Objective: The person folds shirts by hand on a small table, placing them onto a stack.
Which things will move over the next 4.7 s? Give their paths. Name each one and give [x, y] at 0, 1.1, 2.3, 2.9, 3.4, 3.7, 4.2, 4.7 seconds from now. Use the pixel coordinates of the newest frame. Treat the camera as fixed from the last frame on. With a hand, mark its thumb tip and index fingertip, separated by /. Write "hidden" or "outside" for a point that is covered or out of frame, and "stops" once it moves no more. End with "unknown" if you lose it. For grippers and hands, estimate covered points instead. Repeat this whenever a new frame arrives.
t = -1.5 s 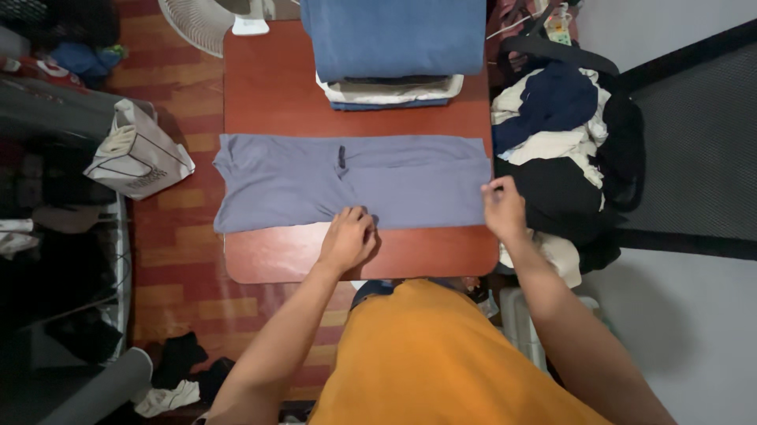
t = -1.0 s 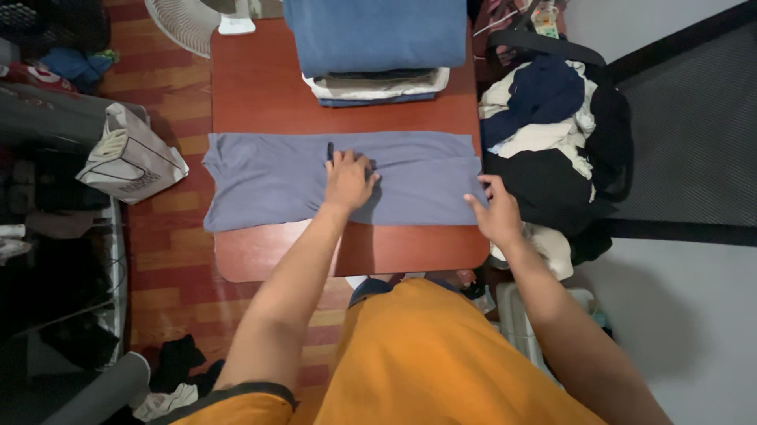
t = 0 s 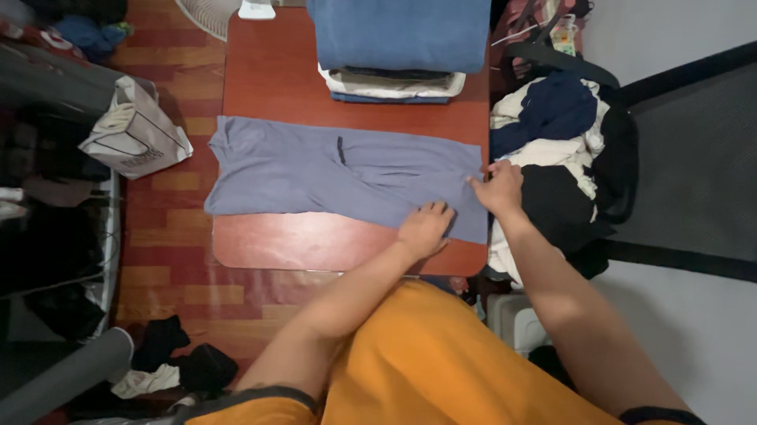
lavender-gray shirt: [349, 175] [294, 174] [294, 179] [315, 185] [334, 181] [385, 156] outside outside
left hand: [446, 241]/[449, 218] [329, 203]/[311, 199] [234, 203]/[220, 188] [239, 150]/[224, 147] [283, 172]/[278, 172] [318, 138]/[313, 133] outside [383, 12]/outside
right hand: [469, 181]/[492, 170] [317, 136]/[326, 131] [341, 232]/[342, 222] [358, 188]/[377, 187] [366, 171]/[380, 164] [426, 143]/[438, 134] outside [429, 4]/outside

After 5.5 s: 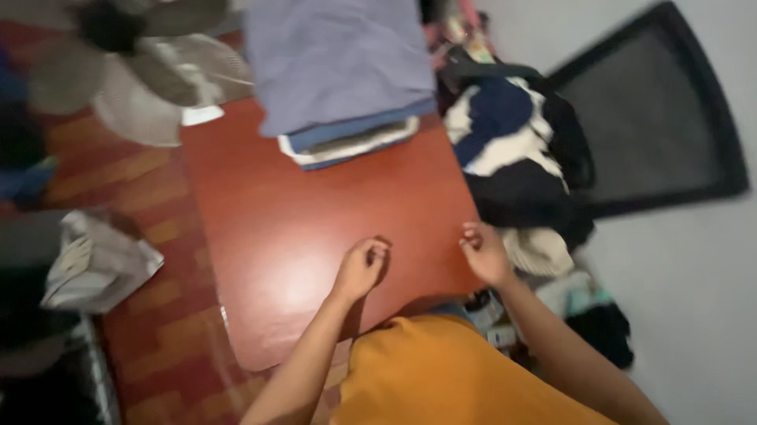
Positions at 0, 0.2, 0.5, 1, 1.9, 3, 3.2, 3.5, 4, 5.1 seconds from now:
navy blue T-shirt: [494, 114] [494, 114] [494, 114] [494, 114] [494, 114] [396, 197] [375, 207] [365, 233] [356, 230] [379, 239]
left hand: [378, 250]/[384, 246] [424, 237]/[426, 234] [453, 211]/[455, 206] [451, 186]/[446, 179] [469, 172]/[467, 167] [393, 235]/[386, 212] [355, 234]/[338, 218] [311, 247]/[310, 229] [288, 257]/[286, 245] [352, 239]/[325, 200]
right hand: [462, 240]/[467, 226] [491, 243]/[491, 232] [515, 237]/[512, 231] [490, 151]/[489, 137] [553, 127]/[551, 126] [422, 176]/[408, 157] [378, 236]/[352, 222] [358, 229]/[349, 204] [343, 227]/[353, 214] [362, 214]/[355, 203]

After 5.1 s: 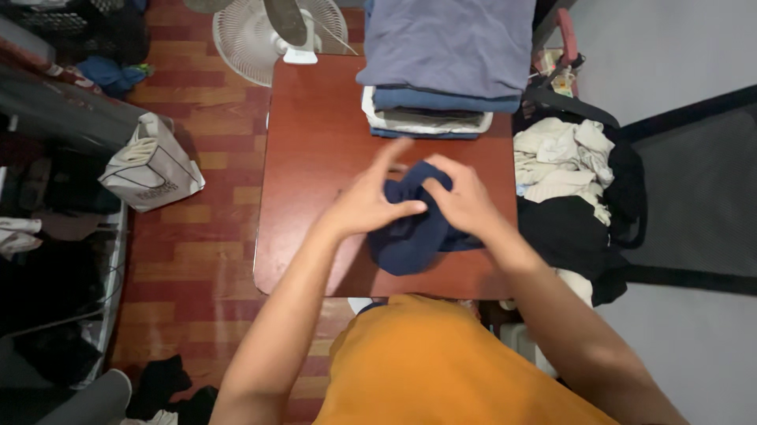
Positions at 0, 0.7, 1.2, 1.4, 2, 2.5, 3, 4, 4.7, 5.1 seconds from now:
navy blue T-shirt: [414, 224] [389, 167] [267, 190] [189, 218] [115, 276] [201, 249] [245, 249] [399, 196] [403, 199] [411, 200]
left hand: [414, 199]/[402, 155] [275, 114]/[273, 106] [78, 206]/[54, 195] outside outside [7, 247]/outside [93, 250]/[77, 238] [281, 104]/[271, 87] [279, 89]/[278, 89] [297, 97]/[285, 97]
right hand: [427, 183]/[424, 172] [522, 138]/[517, 121] [378, 130]/[381, 132] [307, 161]/[310, 157] [248, 228]/[249, 226] [306, 228]/[302, 225] [339, 168]/[329, 162] [558, 135]/[559, 131] [552, 127]/[541, 122] [542, 127]/[536, 119]

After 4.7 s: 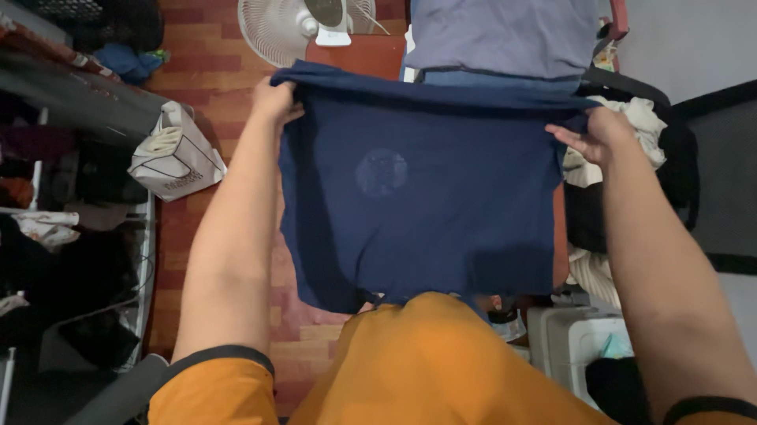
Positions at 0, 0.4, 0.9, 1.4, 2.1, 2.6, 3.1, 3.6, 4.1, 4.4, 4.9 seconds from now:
navy blue T-shirt: [423, 189] [431, 189] [428, 205] [430, 206] [425, 206] [421, 212] [422, 216] [420, 221] [416, 220] [419, 216] [419, 208]
left hand: [293, 77]/[293, 78] [313, 86]/[300, 85] [298, 140]/[299, 127] [329, 208]/[322, 192] [357, 238]/[319, 211] [353, 262]/[319, 227] [304, 177]/[280, 181] [258, 157]/[266, 165] [251, 141]/[258, 152] [264, 154]/[261, 138] [276, 148]/[271, 137]
right hand: [587, 109]/[573, 104] [574, 109]/[568, 100] [568, 153]/[558, 131] [544, 178]/[552, 167] [528, 197]/[545, 192] [544, 200]/[542, 202] [539, 159]/[537, 163] [535, 187]/[547, 179] [554, 156]/[560, 152] [550, 147]/[547, 145] [542, 150]/[548, 148]

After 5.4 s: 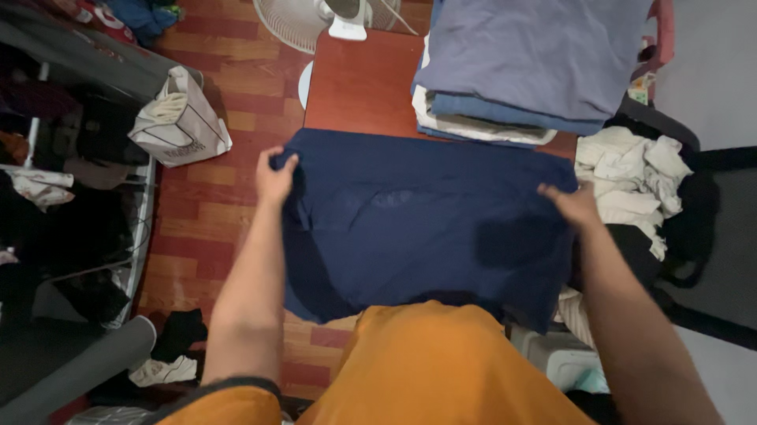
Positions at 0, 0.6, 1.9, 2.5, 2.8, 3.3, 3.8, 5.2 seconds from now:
navy blue T-shirt: [426, 222] [422, 222] [412, 212] [409, 209] [409, 208] [405, 210] [422, 211] [445, 227]
left hand: [295, 158]/[280, 150] [298, 195]/[293, 184] [283, 213]/[272, 192] [292, 225]/[274, 205] [286, 256]/[282, 262] [267, 261]/[265, 261] [273, 252]/[271, 226] [272, 227]/[275, 228]
right hand: [547, 187]/[579, 181] [542, 199]/[567, 180] [395, 237]/[380, 213] [358, 243]/[346, 224] [361, 269]/[351, 251] [387, 288]/[377, 261] [477, 284]/[468, 264] [576, 303]/[587, 292]

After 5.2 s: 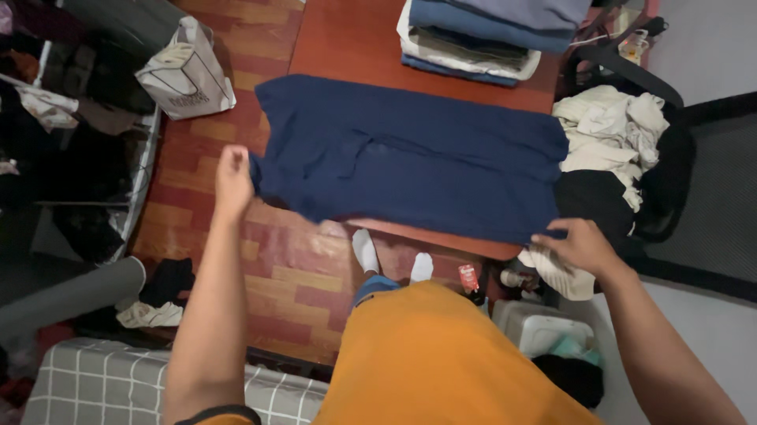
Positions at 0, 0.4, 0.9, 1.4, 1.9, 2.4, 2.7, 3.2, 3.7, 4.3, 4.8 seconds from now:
navy blue T-shirt: [412, 159] [410, 152] [412, 158] [413, 159] [412, 157] [393, 150] [391, 146] [403, 144] [397, 143] [404, 148] [409, 154]
left hand: [246, 151]/[250, 154] [256, 91]/[255, 96] [277, 103]/[274, 105] [291, 102]/[287, 106] [297, 105]/[290, 105] [296, 116]/[290, 93] [294, 91]/[289, 84] [279, 126]/[264, 119] [274, 158]/[266, 152] [257, 155]/[256, 155] [303, 122]/[293, 105]
right hand: [535, 240]/[547, 233] [538, 172]/[553, 162] [429, 168]/[425, 151] [343, 153]/[340, 148] [383, 121]/[389, 120] [369, 126]/[376, 111] [375, 113]/[381, 102] [377, 133]/[381, 125] [376, 139]/[380, 131] [380, 141]/[381, 132] [381, 144]/[385, 128]

